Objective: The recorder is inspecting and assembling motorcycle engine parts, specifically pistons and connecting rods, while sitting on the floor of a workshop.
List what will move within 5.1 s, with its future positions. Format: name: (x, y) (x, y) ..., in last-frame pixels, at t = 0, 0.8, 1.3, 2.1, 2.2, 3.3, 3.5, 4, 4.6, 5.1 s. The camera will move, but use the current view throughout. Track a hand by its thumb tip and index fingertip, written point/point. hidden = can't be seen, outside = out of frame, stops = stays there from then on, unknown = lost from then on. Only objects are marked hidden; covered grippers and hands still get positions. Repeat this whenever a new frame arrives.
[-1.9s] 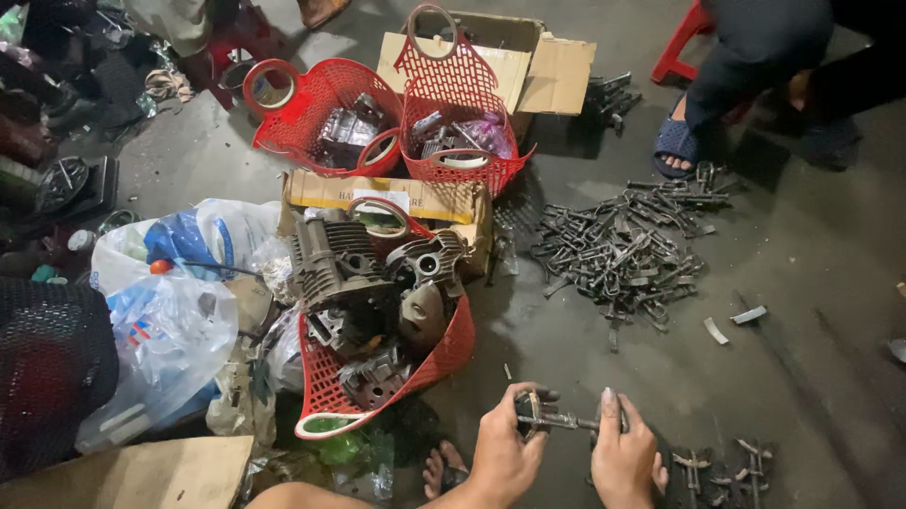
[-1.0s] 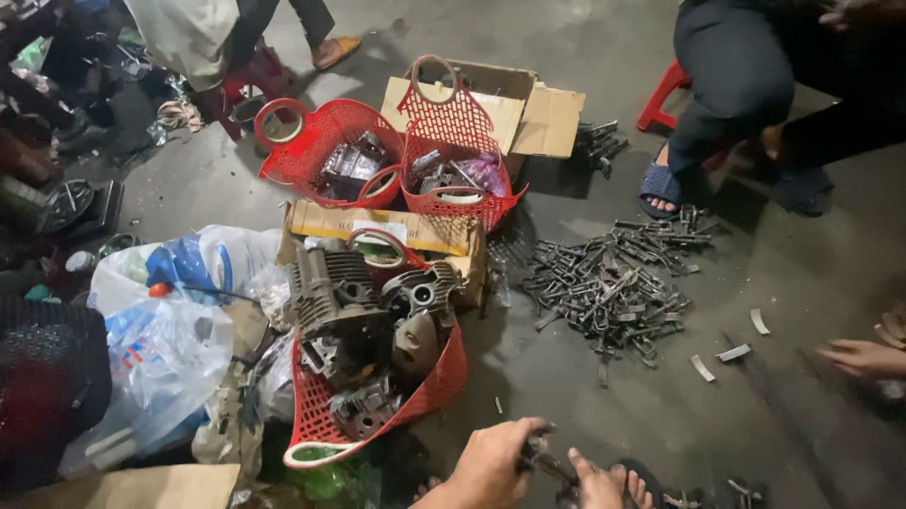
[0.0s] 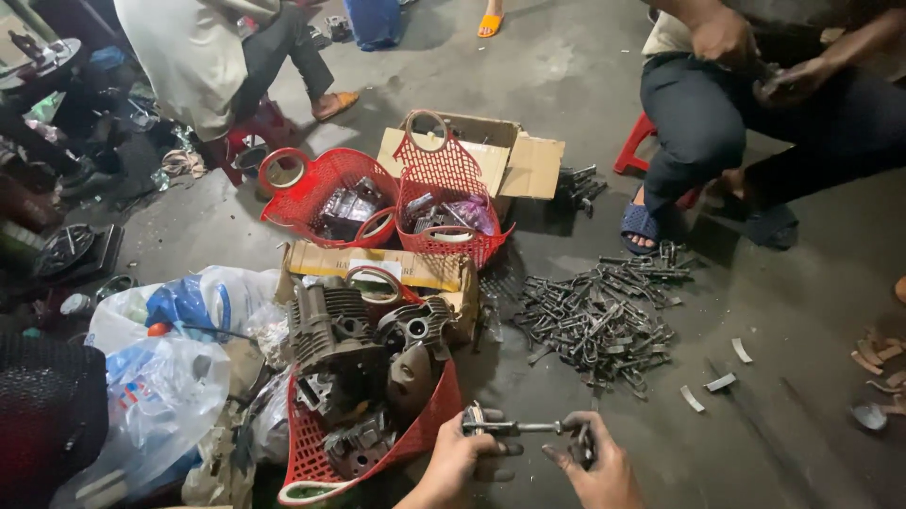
screw clamp loaded with curved shoes: (503, 427) (516, 456) (517, 460) (514, 450) (514, 448) (484, 457) (503, 458) (483, 403) (497, 435) (510, 461)
steel loop screw clamp: (583, 444) (569, 459) (573, 473) (581, 454) (580, 453) (555, 379) stops
steel loop screw clamp: hidden hidden hidden hidden hidden hidden (582, 324) (579, 402) (567, 472) (567, 476)
left hand: (497, 445)/(498, 417) (515, 479)/(533, 463) (513, 479)/(522, 457) (511, 463)/(513, 432) (509, 462)/(511, 430) (478, 453)/(503, 441) (468, 448)/(496, 434) (478, 421)/(475, 389) (487, 452)/(490, 415) (501, 480)/(521, 454)
right hand: (553, 452)/(568, 428) (551, 442)/(567, 442) (561, 449)/(571, 455) (562, 436)/(569, 449) (563, 438)/(564, 449) (579, 326)/(578, 323) (580, 327)/(579, 323) (588, 338)/(568, 365) (591, 432)/(564, 430) (545, 472)/(567, 452)

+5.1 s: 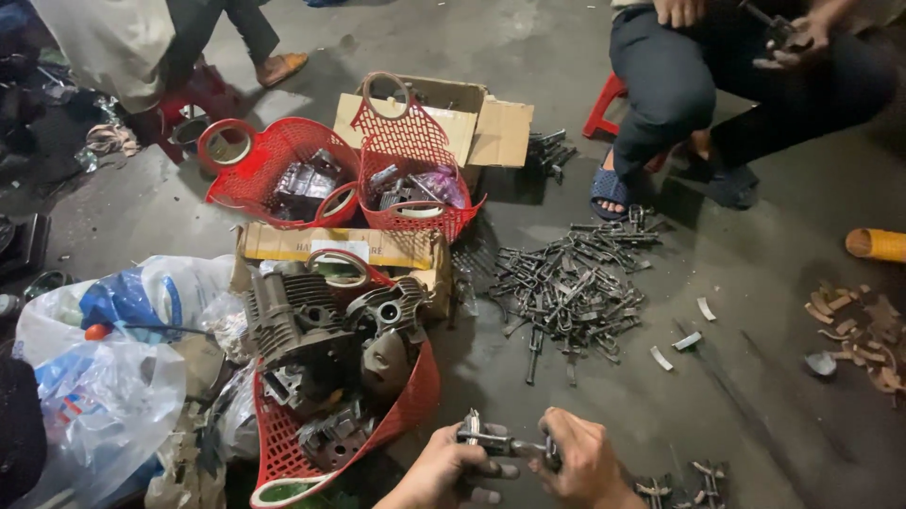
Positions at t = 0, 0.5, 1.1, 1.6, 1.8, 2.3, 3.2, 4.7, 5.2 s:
screw clamp loaded with curved shoes: (493, 443) (497, 447) (500, 435) (501, 436) (498, 431) (479, 418) (471, 403) (485, 439) (455, 413)
steel loop screw clamp: (551, 452) (549, 451) (571, 439) (573, 433) (567, 428) (523, 340) (513, 331) stops
steel loop screw clamp: hidden hidden hidden hidden hidden hidden (552, 361) (541, 434) (534, 395)
left hand: (485, 462)/(503, 433) (490, 463)/(506, 443) (496, 453)/(498, 416) (500, 450)/(495, 409) (500, 446)/(498, 406) (472, 433)/(467, 400) (469, 418)/(468, 389) (478, 462)/(501, 440) (456, 431)/(455, 402)
right hand: (528, 450)/(549, 429) (534, 431)/(553, 439) (559, 418)/(563, 421) (561, 413)/(558, 415) (562, 411)/(558, 420) (535, 321)/(550, 311) (548, 344)/(543, 333) (520, 432)/(535, 416) (525, 389)/(544, 384)

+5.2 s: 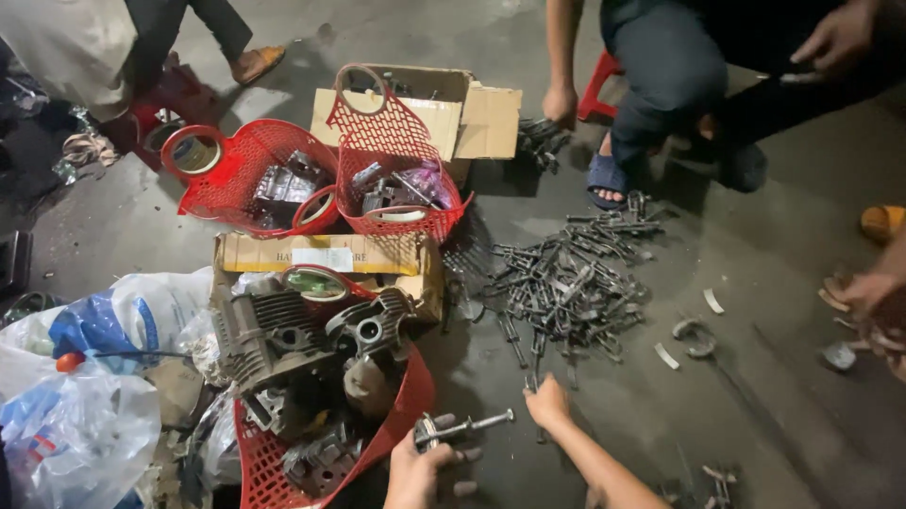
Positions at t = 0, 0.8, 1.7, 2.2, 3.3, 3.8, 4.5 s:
screw clamp loaded with curved shoes: (450, 430) (457, 427) (468, 480) (471, 478) (483, 463) (464, 442) (473, 458)
steel loop screw clamp: (535, 400) (509, 396) stops
steel loop screw clamp: hidden (544, 285) (525, 489) (528, 479) (551, 456) (543, 443) hidden
left hand: (451, 451)/(450, 418) (451, 452)/(456, 418) (464, 503)/(483, 482) (467, 497)/(474, 458) (478, 480)/(478, 439) (454, 456)/(447, 412) (478, 469)/(474, 431)
right hand: (526, 393)/(545, 387) (537, 291)/(541, 283) (499, 487)/(506, 469) (512, 460)/(521, 461) (536, 437)/(533, 436) (544, 399)/(541, 420) (502, 309)/(497, 295)

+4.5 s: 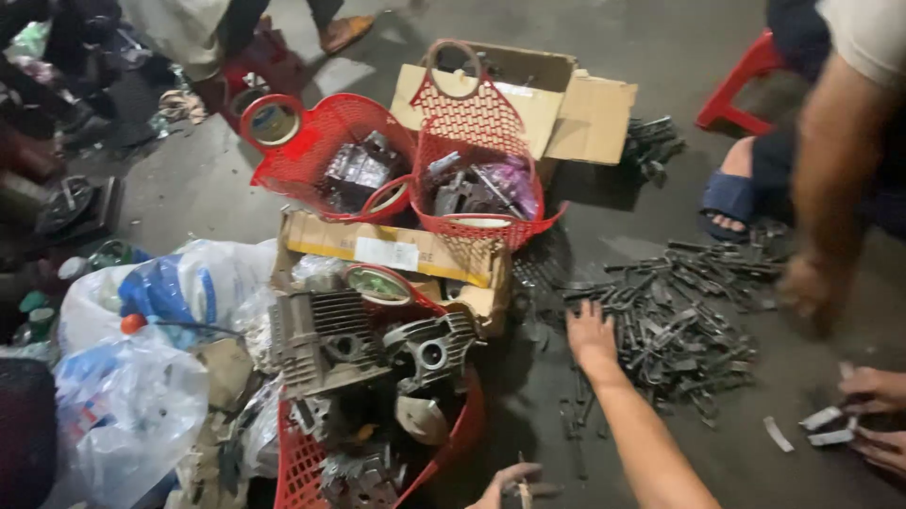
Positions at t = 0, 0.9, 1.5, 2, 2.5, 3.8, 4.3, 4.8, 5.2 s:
screw clamp loaded with curved shoes: (525, 495) outside outside outside outside outside outside outside outside
steel loop screw clamp: hidden outside outside outside outside outside outside (678, 492) (657, 470)
left hand: outside/(529, 463) outside/(506, 491) outside outside outside outside/(548, 503) outside/(519, 454) outside/(536, 483) outside/(535, 496)
right hand: (575, 325)/(571, 308) outside/(592, 483) outside outside outside outside outside outside (651, 480)/(662, 456)

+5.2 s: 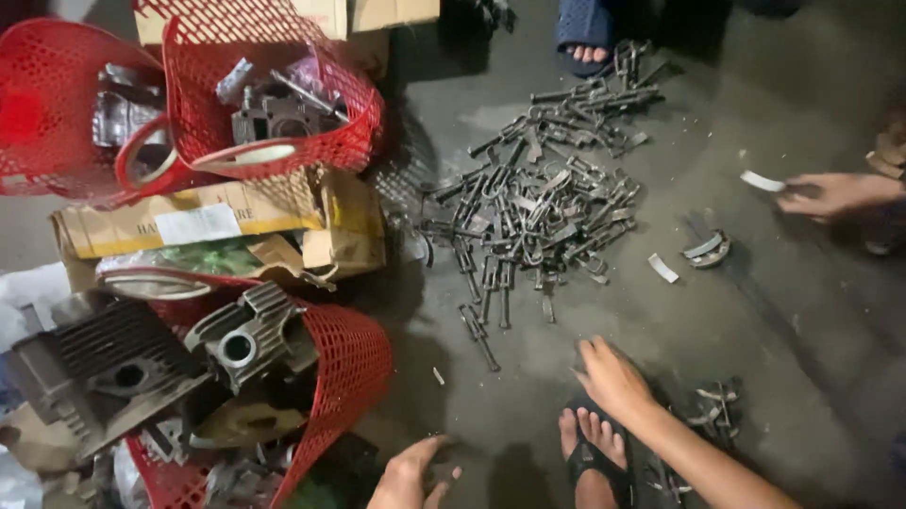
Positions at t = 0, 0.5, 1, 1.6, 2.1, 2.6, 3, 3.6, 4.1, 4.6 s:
steel loop screw clamp: (477, 335) (477, 335) (477, 335) (477, 335) (469, 321) (484, 345) (505, 356) (502, 352) stops
curved silver clutch shoe: (702, 246) (702, 246) (702, 246) (701, 257) (690, 308) (542, 366) (538, 367) (521, 353) stops
curved silver and brown lining: (662, 267) (662, 267) (662, 267) (662, 267) (662, 267) (662, 267) (662, 267) (662, 267) (668, 269) (570, 327)
left hand: (445, 479)/(448, 441) (439, 462)/(434, 434) (443, 468)/(440, 437) (432, 487)/(431, 462) (478, 369)/(486, 352) (464, 344)/(468, 332) (497, 360)/(498, 348) (489, 358)/(488, 345) stops
right hand: (577, 374)/(586, 347) (668, 303)/(675, 284) (737, 261)/(742, 235) (762, 279)/(739, 251) (711, 329)/(719, 317) (572, 402)/(569, 388) (559, 392)/(561, 366) (556, 366)/(548, 346) (674, 293)/(696, 292) (586, 343)/(586, 343)

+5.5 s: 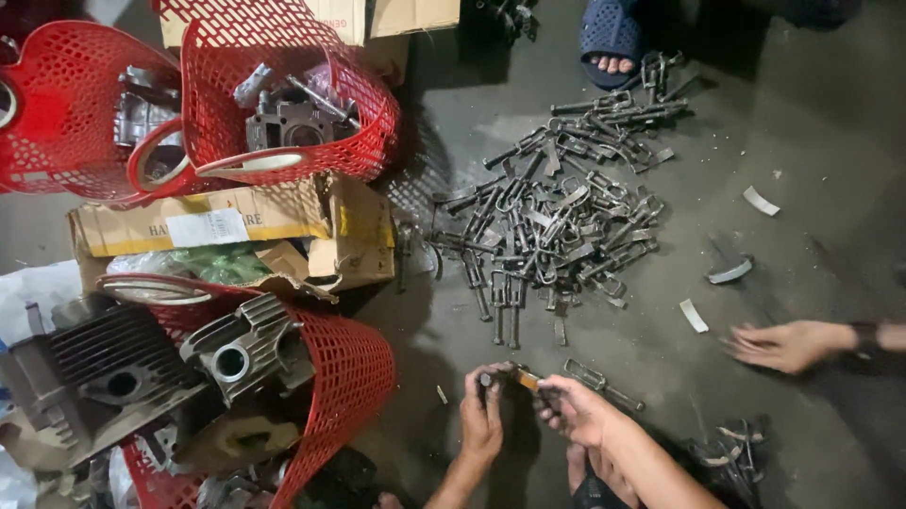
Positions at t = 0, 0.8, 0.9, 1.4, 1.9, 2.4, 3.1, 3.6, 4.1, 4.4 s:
steel loop screw clamp: (503, 376) (503, 376) (501, 374) (500, 375) (504, 375) (514, 380) (530, 387) (534, 421) outside outside
curved silver clutch shoe: (518, 376) (520, 379) (518, 377) hidden hidden hidden (513, 376) (513, 402) outside outside
curved silver and brown lining: (528, 380) (527, 379) (524, 377) (519, 375) hidden hidden (517, 372) (517, 399) outside outside
curved dark metal plate: (559, 331) (564, 331) (555, 337) (534, 381) (523, 375) (524, 377) (520, 369) (522, 393) outside outside
left hand: (495, 382)/(493, 369) (494, 383)/(494, 369) (492, 382)/(490, 367) (497, 382)/(496, 368) (497, 382)/(495, 369) (505, 386)/(506, 362) (530, 383)/(500, 354) (522, 422)/(504, 381) outside outside
right hand: (543, 381)/(543, 394) (561, 340)/(579, 333) (565, 348)/(582, 340) (552, 403)/(558, 379) (535, 396)/(533, 370) (530, 391)/(529, 353) (538, 400)/(541, 382) (545, 427)/(561, 421) outside outside

